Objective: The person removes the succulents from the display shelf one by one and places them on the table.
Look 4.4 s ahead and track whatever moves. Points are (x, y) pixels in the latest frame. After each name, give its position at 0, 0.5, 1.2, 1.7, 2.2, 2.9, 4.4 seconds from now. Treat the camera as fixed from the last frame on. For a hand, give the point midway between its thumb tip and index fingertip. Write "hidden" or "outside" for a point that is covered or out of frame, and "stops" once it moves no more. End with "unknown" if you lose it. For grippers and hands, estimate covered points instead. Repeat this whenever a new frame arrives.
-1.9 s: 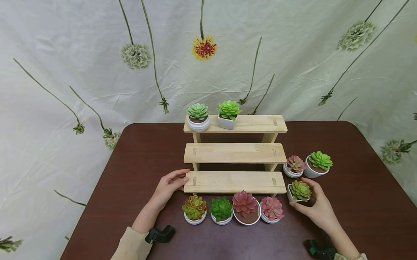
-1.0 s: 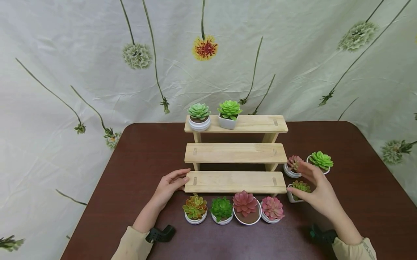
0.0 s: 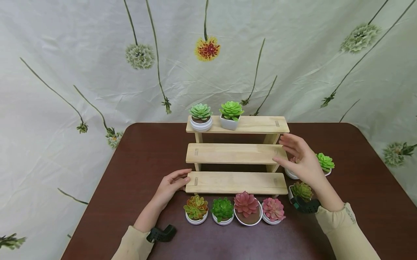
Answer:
bright green succulent in square white pot: (231, 116) (231, 116) (231, 116) (231, 116) (231, 116) (242, 120) (299, 147)
right hand: (270, 147) (258, 134) (239, 124) (231, 120) (229, 118) (239, 123) (294, 152)

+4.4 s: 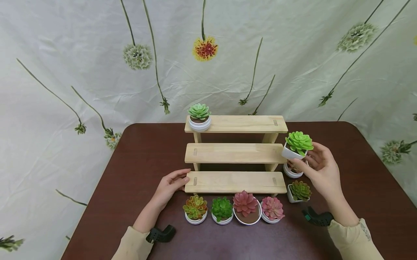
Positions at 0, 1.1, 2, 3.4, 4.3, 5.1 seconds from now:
bright green succulent in square white pot: (297, 146) (331, 173) (332, 186) (324, 189) stops
right hand: (293, 151) (326, 178) (326, 189) (322, 189) (320, 170) (292, 156)

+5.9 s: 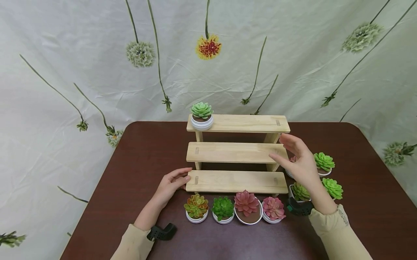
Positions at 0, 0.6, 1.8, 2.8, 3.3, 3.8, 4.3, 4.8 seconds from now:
pale green succulent in round white pot: (202, 116) (202, 116) (202, 116) (202, 116) (202, 116) (202, 117) (206, 116) (220, 116)
right hand: (268, 145) (251, 138) (225, 125) (201, 121) (197, 119) (196, 120) (199, 120) (213, 120)

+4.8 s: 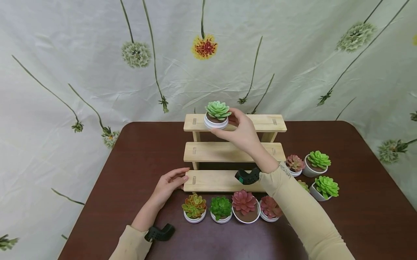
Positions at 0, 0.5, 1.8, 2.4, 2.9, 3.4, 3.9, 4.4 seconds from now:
pale green succulent in round white pot: (217, 116) (235, 119) (281, 146) (296, 170) (299, 191) (300, 209) stops
right hand: (210, 120) (226, 123) (271, 150) (286, 173) (289, 193) (290, 211) stops

